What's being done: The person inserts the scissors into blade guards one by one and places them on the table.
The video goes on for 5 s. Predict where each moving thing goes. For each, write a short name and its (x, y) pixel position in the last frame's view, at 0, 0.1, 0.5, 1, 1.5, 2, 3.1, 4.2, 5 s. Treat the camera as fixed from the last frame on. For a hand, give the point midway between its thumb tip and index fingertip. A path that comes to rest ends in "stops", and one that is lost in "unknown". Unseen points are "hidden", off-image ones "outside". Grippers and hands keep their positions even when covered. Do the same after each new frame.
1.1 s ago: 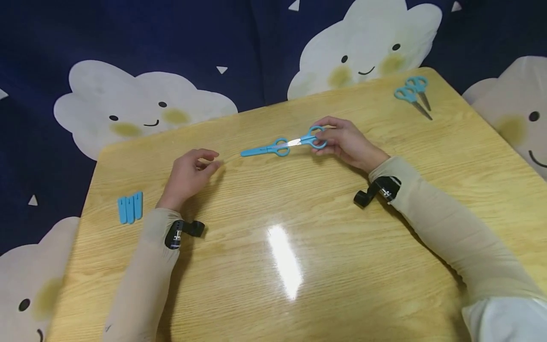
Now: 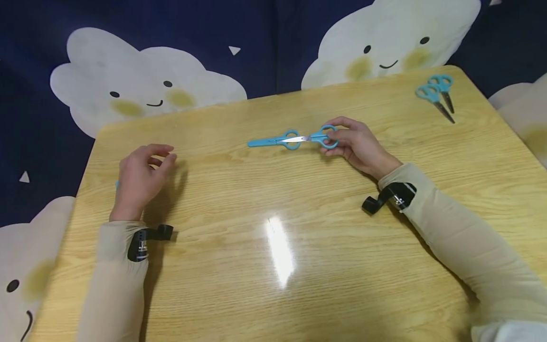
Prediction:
blue plastic blade guard: hidden hidden hidden (137, 191) (137, 191) (137, 186) (148, 178) (151, 177) (160, 168)
left hand: (176, 152) (170, 152) (158, 154) (148, 159) (137, 170) (135, 179) (150, 173) (153, 178) (159, 170)

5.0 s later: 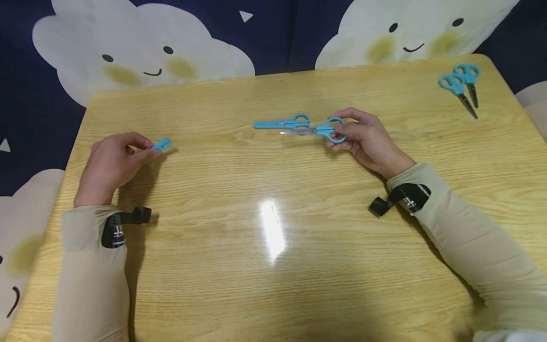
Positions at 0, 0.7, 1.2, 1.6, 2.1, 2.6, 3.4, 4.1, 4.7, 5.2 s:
blue plastic blade guard: (159, 148) (171, 138) (181, 139) (192, 138) (215, 132) (238, 136) (254, 141) (263, 142) stops
left hand: (157, 150) (170, 139) (180, 141) (191, 141) (211, 136) (234, 137) (247, 138) (256, 140) stops

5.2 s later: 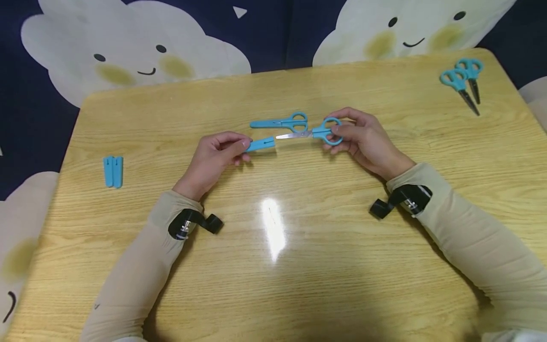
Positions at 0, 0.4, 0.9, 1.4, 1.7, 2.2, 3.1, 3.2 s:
blue-handled scissors: (311, 134) (310, 134) (309, 135) (309, 136) (307, 138) (304, 139) (292, 137) (291, 137)
right hand: (331, 123) (329, 125) (329, 125) (328, 126) (326, 128) (323, 130) (311, 129) (310, 128)

